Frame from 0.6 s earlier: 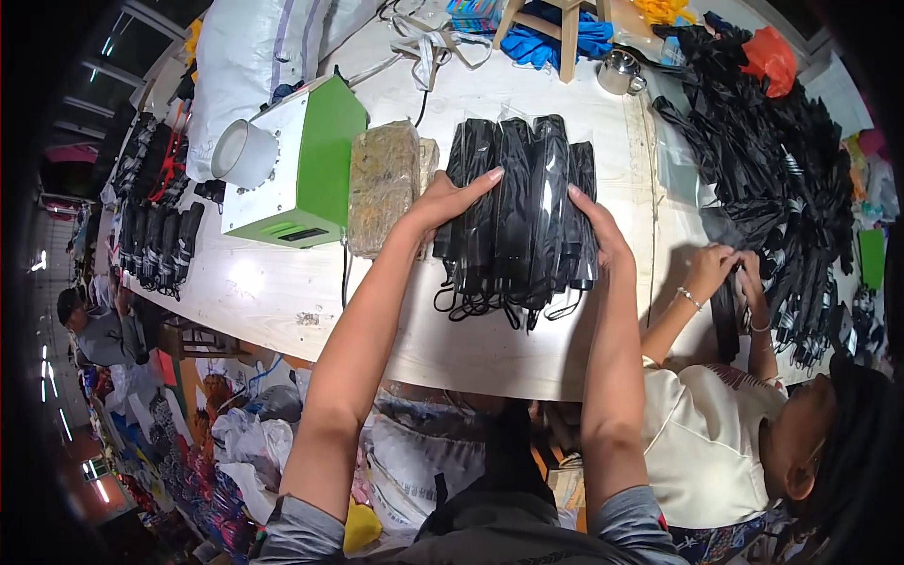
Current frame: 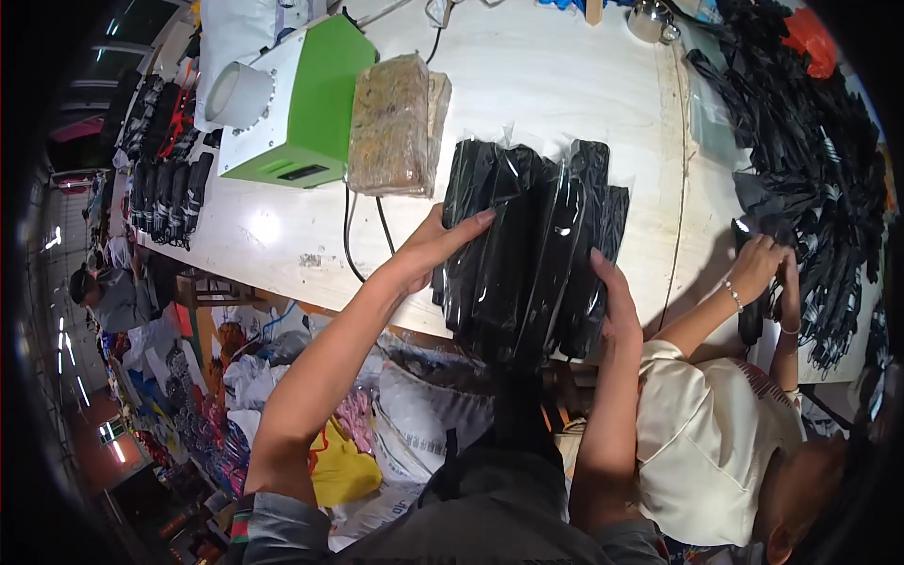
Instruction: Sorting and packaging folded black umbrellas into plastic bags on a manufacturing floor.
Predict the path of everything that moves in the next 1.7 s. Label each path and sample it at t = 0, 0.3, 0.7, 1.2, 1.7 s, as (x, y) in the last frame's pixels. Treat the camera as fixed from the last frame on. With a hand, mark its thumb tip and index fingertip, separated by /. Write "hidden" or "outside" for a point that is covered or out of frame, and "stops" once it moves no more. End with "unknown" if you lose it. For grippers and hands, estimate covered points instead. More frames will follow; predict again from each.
bundle of plastic-wrapped black umbrellas: (530, 251) (521, 329) (514, 370) (512, 381) (521, 390)
left hand: (488, 216)/(479, 220) (477, 315)/(463, 298) (459, 377)/(458, 334) (456, 395)/(453, 338) (450, 437)/(452, 357)
right hand: (588, 250)/(573, 247) (574, 345)/(562, 333) (565, 393)/(554, 374) (567, 413)/(556, 386) (555, 425)/(556, 400)

